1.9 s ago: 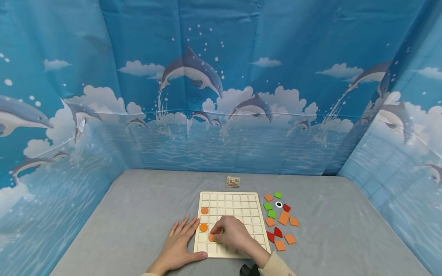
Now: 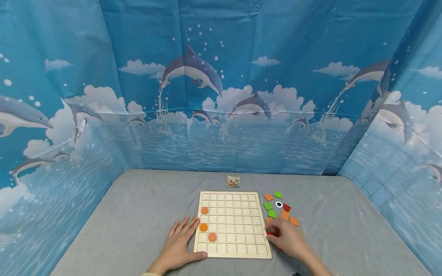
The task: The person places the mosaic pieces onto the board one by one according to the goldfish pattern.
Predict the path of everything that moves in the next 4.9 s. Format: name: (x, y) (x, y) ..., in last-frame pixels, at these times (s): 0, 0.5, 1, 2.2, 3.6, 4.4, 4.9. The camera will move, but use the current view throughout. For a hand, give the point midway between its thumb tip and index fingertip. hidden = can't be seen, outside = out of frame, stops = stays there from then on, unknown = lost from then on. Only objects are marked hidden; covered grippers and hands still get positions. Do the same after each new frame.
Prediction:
red quarter-circle piece: (270, 235) (271, 235) (271, 235) (263, 225) (225, 210) (222, 212) (222, 211)
right hand: (272, 236) (274, 237) (276, 238) (266, 226) (233, 209) (229, 209) (229, 211)

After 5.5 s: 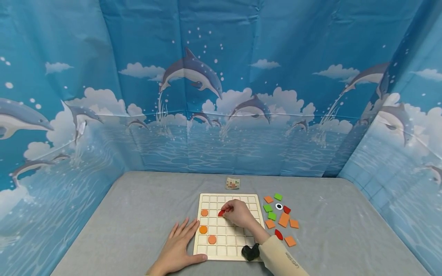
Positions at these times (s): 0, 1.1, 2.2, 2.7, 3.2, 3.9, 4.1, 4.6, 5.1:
orange square piece: (270, 224) (270, 224) (270, 224) (271, 225) (272, 227) (259, 220) (251, 220) (232, 222) (223, 221)
right hand: (230, 213) (258, 215) (275, 226) (277, 227) (279, 226) (268, 221) (260, 221) (240, 219) (232, 219)

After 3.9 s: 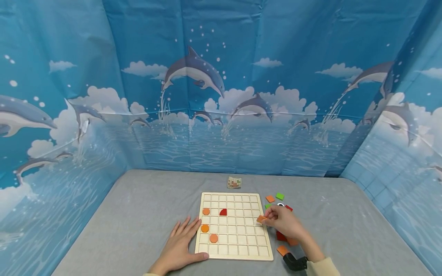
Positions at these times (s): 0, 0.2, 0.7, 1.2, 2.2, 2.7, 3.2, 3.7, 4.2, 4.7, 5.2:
orange square piece: (261, 219) (253, 220) (233, 221) (225, 219) stops
right hand: (270, 220) (261, 220) (241, 218) (233, 218) (232, 220) (232, 220) (231, 219) (231, 216) (232, 218) (233, 221) (244, 218)

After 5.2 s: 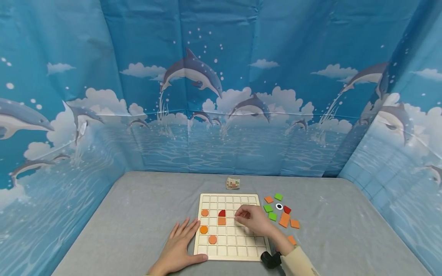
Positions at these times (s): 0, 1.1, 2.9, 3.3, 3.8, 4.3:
black and white eye piece: (279, 206) (278, 205) (279, 211) (279, 211) (267, 215) (253, 221)
right hand: (242, 218) (281, 206) (285, 212) (286, 213) (274, 216) (259, 221)

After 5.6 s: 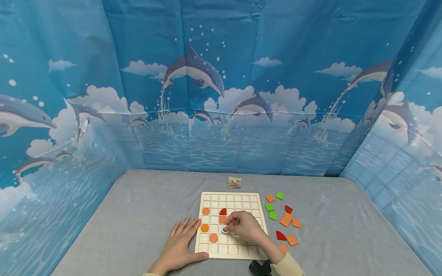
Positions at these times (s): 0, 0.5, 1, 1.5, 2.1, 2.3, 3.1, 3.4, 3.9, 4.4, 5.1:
right hand: (232, 228) (231, 227) (230, 227) (229, 227) (229, 226) (229, 227) (233, 229) (229, 229) (228, 230) (235, 228) (262, 227)

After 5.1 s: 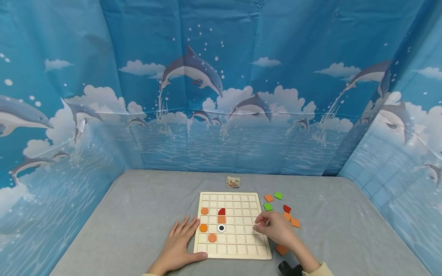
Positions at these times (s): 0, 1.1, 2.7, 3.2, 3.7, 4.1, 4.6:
red quarter-circle piece: hidden (278, 233) (274, 230) (269, 229) (259, 227) (248, 230) (238, 234)
right hand: (261, 226) (283, 235) (280, 232) (278, 232) (264, 228) (251, 228) (241, 231)

